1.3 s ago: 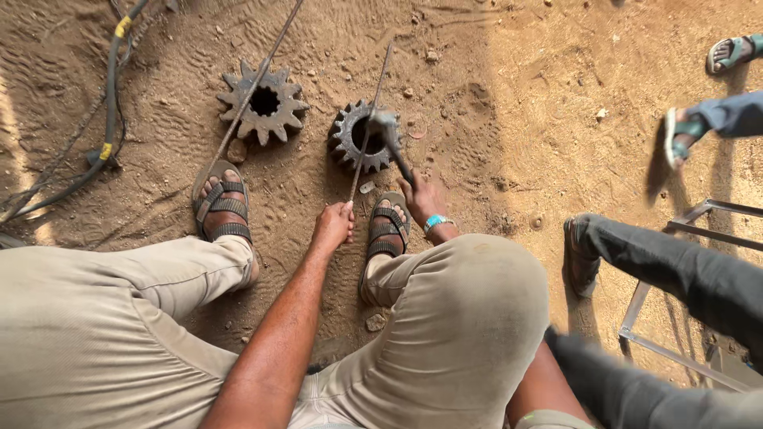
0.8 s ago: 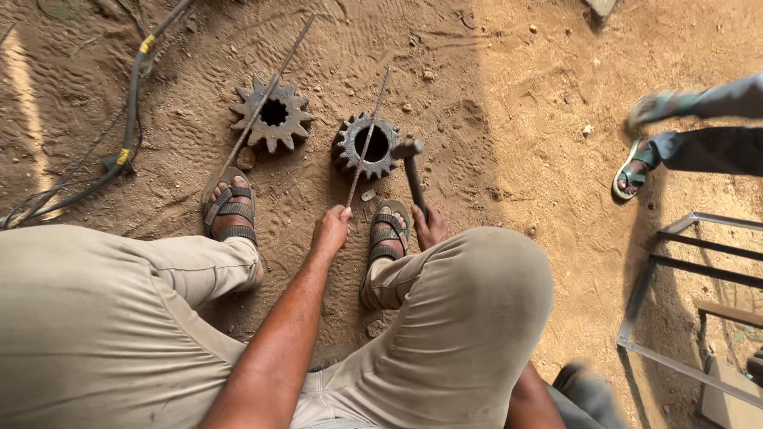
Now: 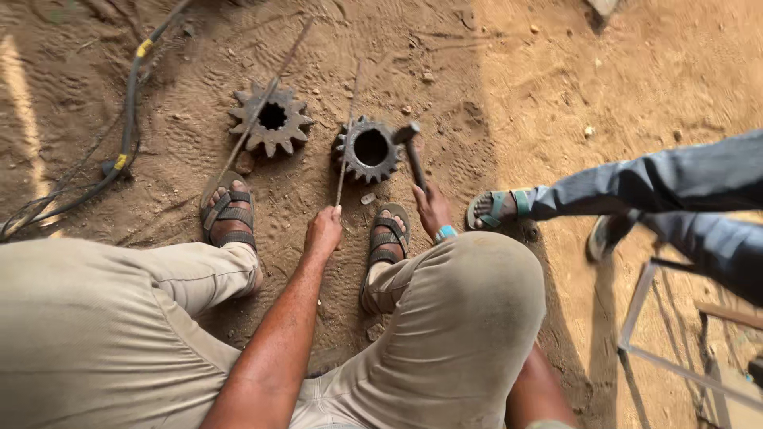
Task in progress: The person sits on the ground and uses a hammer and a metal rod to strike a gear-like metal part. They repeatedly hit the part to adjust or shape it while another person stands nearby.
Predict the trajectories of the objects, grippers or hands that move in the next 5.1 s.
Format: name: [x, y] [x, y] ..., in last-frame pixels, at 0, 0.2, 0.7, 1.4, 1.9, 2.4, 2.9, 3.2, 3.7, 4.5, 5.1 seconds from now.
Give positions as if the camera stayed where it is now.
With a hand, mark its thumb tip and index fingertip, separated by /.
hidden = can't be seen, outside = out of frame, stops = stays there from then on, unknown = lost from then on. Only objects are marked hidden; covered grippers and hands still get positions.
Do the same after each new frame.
hammer: [414, 160] [423, 182] [406, 207] [395, 234] [393, 230] [392, 231] [391, 229] [391, 227] [396, 227] [400, 228] [417, 215]
thin metal rod: [348, 138] [354, 136] [372, 162] [391, 161] [384, 154] [382, 160] [377, 160] [376, 160] [362, 169] [366, 149] [347, 184]
left hand: [338, 205]/[340, 210] [343, 200]/[345, 209] [370, 198]/[374, 213] [397, 164]/[399, 178] [393, 170]/[399, 184] [389, 176]/[399, 185] [386, 178]/[388, 191] [383, 183]/[386, 195] [367, 213]/[370, 226] [351, 222]/[350, 221] [347, 201]/[332, 190]
right hand: [408, 173]/[410, 184] [416, 200]/[417, 212] [405, 227]/[410, 238] [466, 342]/[468, 351] [462, 340]/[463, 350] [462, 343]/[462, 352] [461, 346]/[461, 356] [460, 348]/[459, 358] [460, 354]/[460, 364] [468, 363]/[469, 374] [455, 312]/[455, 322]

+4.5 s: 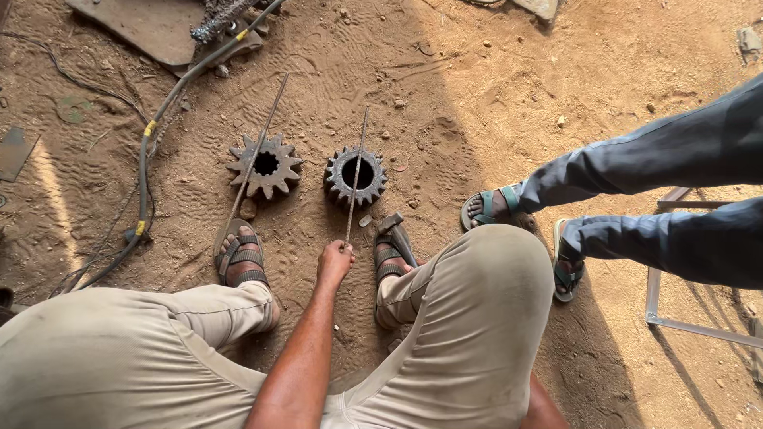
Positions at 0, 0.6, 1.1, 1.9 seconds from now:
hammer: [401, 242] [412, 225] [543, 59] [299, 127]
thin metal rod: [356, 176] [346, 213] stops
left hand: [352, 243]/[352, 243] [344, 224]/[330, 217] [475, 119]/[463, 112] [315, 104]/[319, 115]
right hand: [492, 361]/[495, 372] [465, 310]/[468, 320] [532, 125]/[519, 138] [371, 147]/[371, 129]

